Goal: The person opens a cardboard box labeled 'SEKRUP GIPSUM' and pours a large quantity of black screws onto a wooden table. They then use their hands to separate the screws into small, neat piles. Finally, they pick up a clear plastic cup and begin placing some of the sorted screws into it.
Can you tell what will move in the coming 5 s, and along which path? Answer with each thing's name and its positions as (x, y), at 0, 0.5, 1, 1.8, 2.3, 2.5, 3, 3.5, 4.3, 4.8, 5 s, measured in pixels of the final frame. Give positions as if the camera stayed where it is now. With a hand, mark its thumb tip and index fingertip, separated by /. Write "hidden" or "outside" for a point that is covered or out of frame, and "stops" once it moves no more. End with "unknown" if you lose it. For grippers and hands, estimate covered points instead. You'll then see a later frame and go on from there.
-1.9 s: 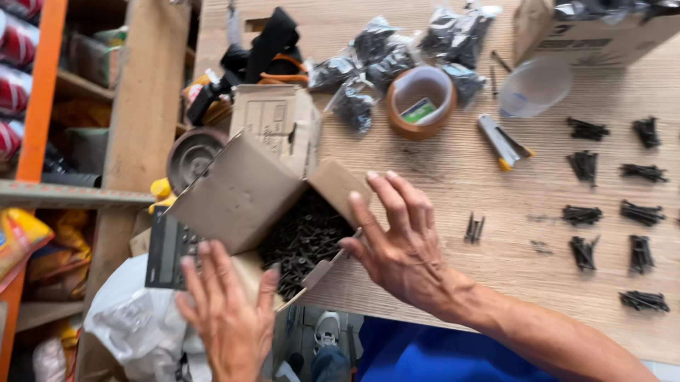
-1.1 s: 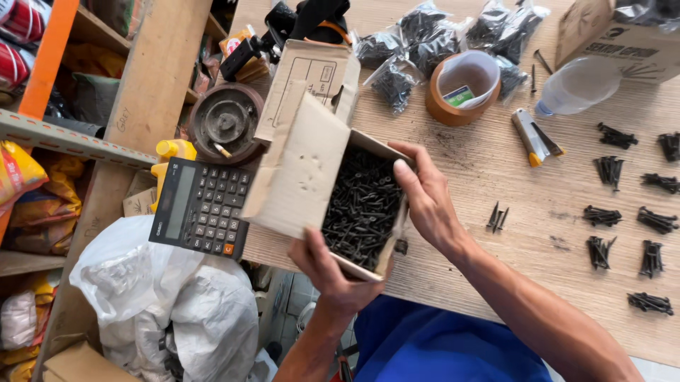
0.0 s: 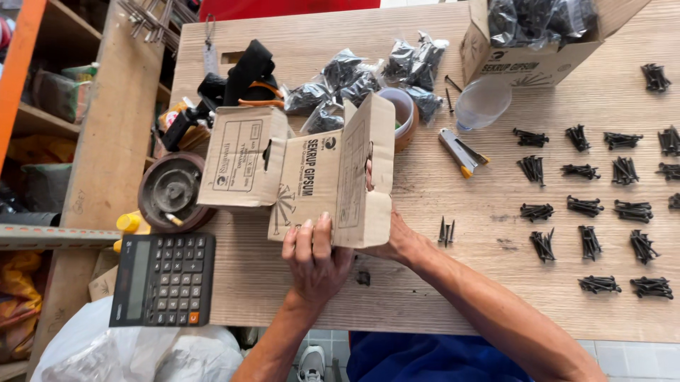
open cardboard screw box: (329, 187) (327, 186) (328, 189) (333, 188) (331, 188) (330, 185) (333, 185) (336, 185) (343, 187) stops
left hand: (346, 238)/(343, 226) (342, 241)/(344, 223) (350, 235)/(351, 220) (360, 239)/(352, 225) (359, 241)/(353, 222) (368, 236)/(353, 217) (369, 237)/(355, 219) (364, 234)/(353, 220) (371, 241)/(363, 224) (367, 240)/(369, 224) (360, 239)/(366, 224)
right hand: (338, 223)/(331, 198) (343, 216)/(353, 191) (343, 220)/(344, 186) (342, 236)/(346, 178) (349, 218)/(358, 204) (353, 220)/(355, 194) (353, 220)/(350, 195) (376, 217)/(365, 180) (368, 218)/(370, 201) (358, 216)/(352, 194) (360, 212)/(355, 185)

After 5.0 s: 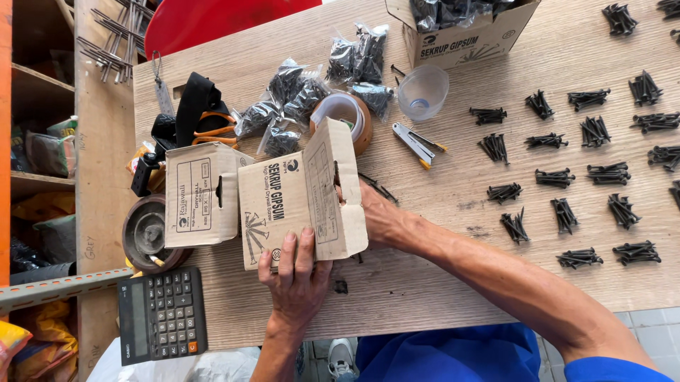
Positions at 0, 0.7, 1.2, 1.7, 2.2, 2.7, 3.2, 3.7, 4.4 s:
open cardboard screw box: (297, 204) (299, 207) (296, 208) (298, 206) (293, 209) (293, 210) (290, 213) (291, 213) (286, 223)
large heap of black screws: (378, 189) (381, 196) (389, 205) (385, 194) (382, 210) (386, 195) stops
left hand: (325, 252)/(326, 238) (324, 257)/(325, 241) (322, 256)/(322, 241) (325, 257)/(326, 241) (317, 259)/(315, 246) (319, 259)/(316, 246) (320, 256)/(314, 251) (323, 259)/(315, 251) (334, 261)/(316, 261)
right hand: (318, 227)/(311, 200) (315, 227)/(300, 212) (339, 217)/(337, 206) (317, 226)/(300, 209) (337, 226)/(343, 204) (328, 229)/(326, 221) (334, 238)/(327, 211) (336, 227)/(341, 230) (348, 220)/(333, 208)

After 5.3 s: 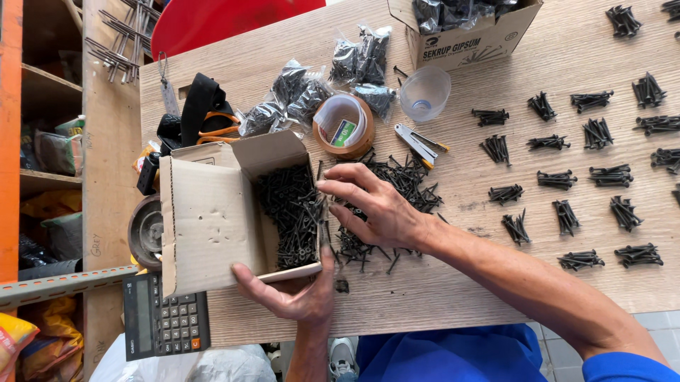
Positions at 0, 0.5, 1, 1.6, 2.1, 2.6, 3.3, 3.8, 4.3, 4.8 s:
open cardboard screw box: (271, 218) (256, 241) (255, 283) stops
large heap of black screws: (389, 202) (383, 205) (373, 207) (369, 204) (361, 191) (363, 191) (353, 194) stops
left hand: (324, 251)/(242, 270) (276, 286)/(195, 293) (281, 349)/(202, 338) (281, 327)/(210, 323) (402, 280)/(354, 242) (404, 243)/(356, 186) (408, 225)/(375, 172) (432, 229)/(426, 228) (426, 231)/(421, 225) (436, 241)/(428, 233)
right hand: (333, 208)/(321, 185) (344, 209)/(333, 183) (393, 212)/(385, 187) (378, 250)/(374, 198) (357, 233)/(343, 197) (382, 259)/(381, 203) (462, 227)/(441, 211) (460, 241)/(454, 230) (475, 239)/(448, 224) (449, 251)/(442, 247)

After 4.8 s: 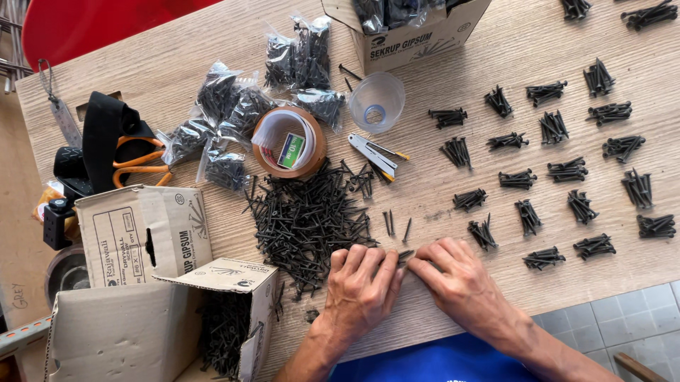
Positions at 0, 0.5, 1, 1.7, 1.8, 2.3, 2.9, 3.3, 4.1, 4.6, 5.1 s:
small bunch of black screws: (405, 256) (406, 259) (402, 261) (405, 267) stops
left hand: (404, 267)/(394, 257) (395, 273)/(395, 247) (398, 272)/(394, 241) (406, 271)/(394, 258) (396, 265)/(397, 259) (396, 267)/(400, 264) (393, 267)/(398, 264) (395, 266)/(397, 264) (395, 269)/(397, 271) (394, 268)/(396, 269) (394, 268)/(397, 263)
right hand: (417, 268)/(410, 263) (421, 233)/(411, 229) (417, 267)/(401, 247) (413, 270)/(403, 255) (413, 268)/(405, 262) (400, 235)/(387, 227) (378, 214)/(379, 216) (391, 218)/(376, 218) (391, 247)/(373, 242) (394, 236)/(375, 232) (413, 222)/(387, 212)

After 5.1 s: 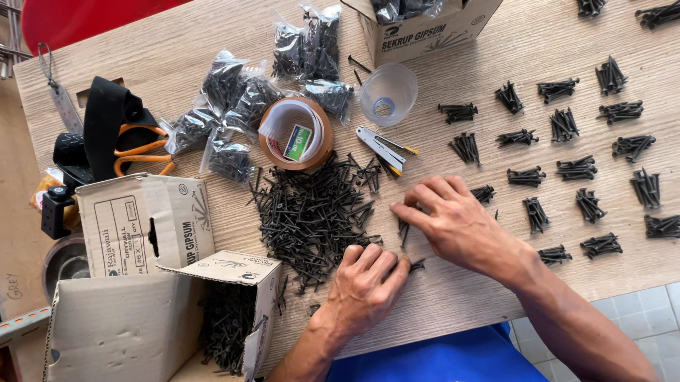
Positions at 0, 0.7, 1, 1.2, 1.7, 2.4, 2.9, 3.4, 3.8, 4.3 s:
silver and yellow stapler: (382, 149) (382, 149) (382, 149) (382, 149) (382, 149) (382, 149) (382, 149) (372, 143) (357, 149) (355, 146)
small bunch of black screws: (415, 264) (416, 258) (416, 258) (416, 258) (413, 250) (420, 244) (425, 244) (421, 209) (415, 139) (410, 128)
left hand: (402, 263)/(405, 259) (416, 264)/(409, 245) (416, 265)/(404, 242) (397, 268)/(398, 250) (403, 256)/(407, 234) (412, 249)/(402, 224) (421, 248)/(425, 221) (404, 168)/(414, 160) (384, 185)/(391, 175) (398, 169)/(405, 144)
right hand: (420, 217)/(395, 207) (425, 219)/(401, 210) (420, 234)/(411, 222) (421, 233)/(412, 223) (418, 255)/(416, 242) (418, 250)/(424, 229) (420, 242)/(422, 232) (424, 217)/(430, 206) (416, 156)/(429, 153) (421, 138)/(429, 138)

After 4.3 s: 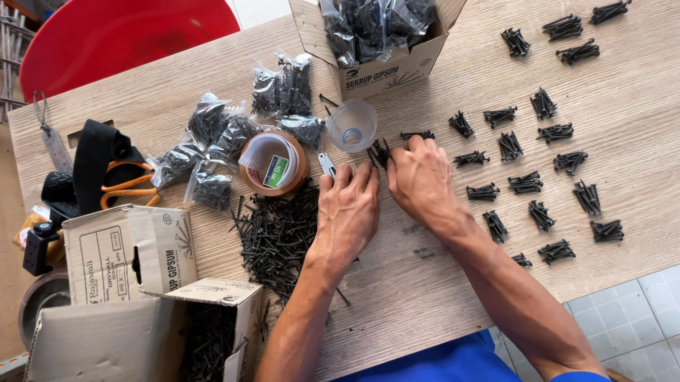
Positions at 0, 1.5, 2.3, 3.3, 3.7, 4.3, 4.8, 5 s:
large heap of black screws: (276, 237) (290, 229) (288, 241) stops
small bunch of black screws: hidden hidden (391, 269) (396, 274) (397, 274) (408, 276) (403, 277) (397, 277)
left hand: (371, 193)/(376, 170) (317, 244)/(317, 225) (362, 274)/(383, 251) (351, 266)/(361, 261) (357, 265)/(369, 259) (395, 276)/(397, 276) (389, 277)/(396, 276) (405, 275)/(378, 252)
right hand: (390, 164)/(398, 163) (355, 244)/(329, 235) (400, 276)/(394, 258) (409, 269)/(408, 267) (408, 267)/(406, 264) (404, 232)/(400, 229) (403, 217)/(395, 201) (395, 216)/(385, 207)

